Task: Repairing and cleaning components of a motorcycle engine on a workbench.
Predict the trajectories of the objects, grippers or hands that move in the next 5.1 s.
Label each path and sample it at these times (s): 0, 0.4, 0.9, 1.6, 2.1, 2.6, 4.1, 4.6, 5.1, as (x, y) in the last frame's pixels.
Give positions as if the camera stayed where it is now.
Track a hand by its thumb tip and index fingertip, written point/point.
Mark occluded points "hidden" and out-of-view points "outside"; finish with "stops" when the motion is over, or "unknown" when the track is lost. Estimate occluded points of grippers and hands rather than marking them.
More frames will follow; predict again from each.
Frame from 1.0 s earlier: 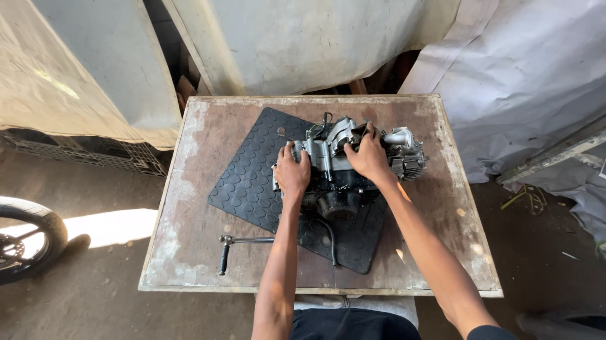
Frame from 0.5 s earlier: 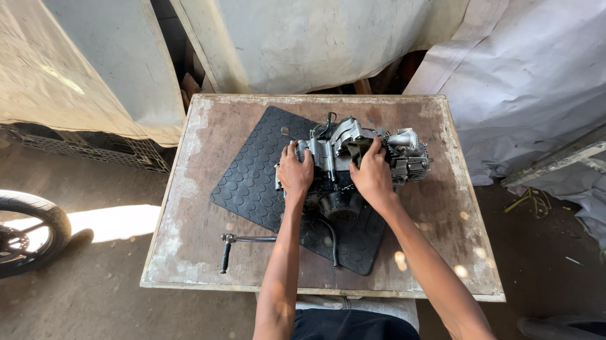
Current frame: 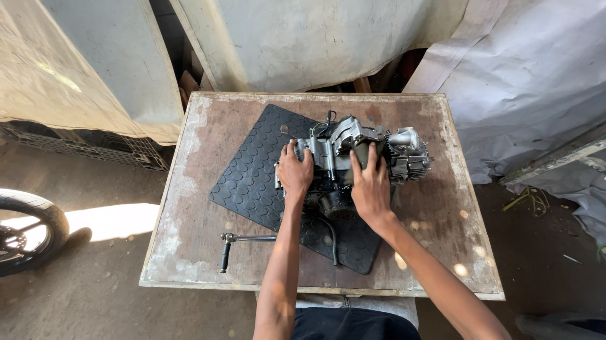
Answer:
dark olive cleaning rag: (365, 155) (384, 176) hidden hidden hidden (371, 115) (373, 122) (382, 130) (382, 135)
left hand: (306, 151)/(297, 141) (306, 150)/(296, 139) (305, 151)/(296, 140) (306, 152)/(297, 141) (304, 151)/(295, 141) (306, 151)/(297, 142) (388, 138)/(369, 116) (416, 162)/(394, 125) (407, 166)/(399, 135)
right hand: (360, 180)/(353, 153) (384, 184)/(369, 170) (385, 137)/(392, 139) (391, 125)/(395, 126) (390, 129)/(401, 133) (376, 101)/(376, 92) (406, 139)/(409, 143) (411, 131)/(413, 141) (412, 137)/(418, 144)

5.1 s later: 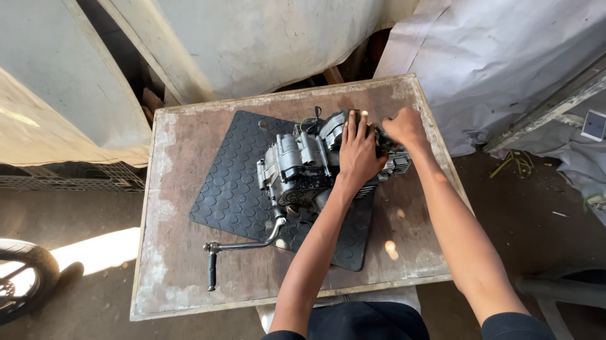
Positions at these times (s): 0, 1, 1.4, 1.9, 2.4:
dark olive cleaning rag: (354, 127) (352, 132) (269, 134) (293, 152) (292, 148)
left hand: (384, 155)/(371, 124) (362, 151)/(358, 124) (278, 136)/(267, 120) (321, 168)/(306, 148) (332, 158)/(301, 140)
right hand: (386, 123)/(394, 129) (365, 113)/(369, 115) (365, 127)/(370, 123) (364, 122)/(367, 117) (368, 123)/(370, 121)

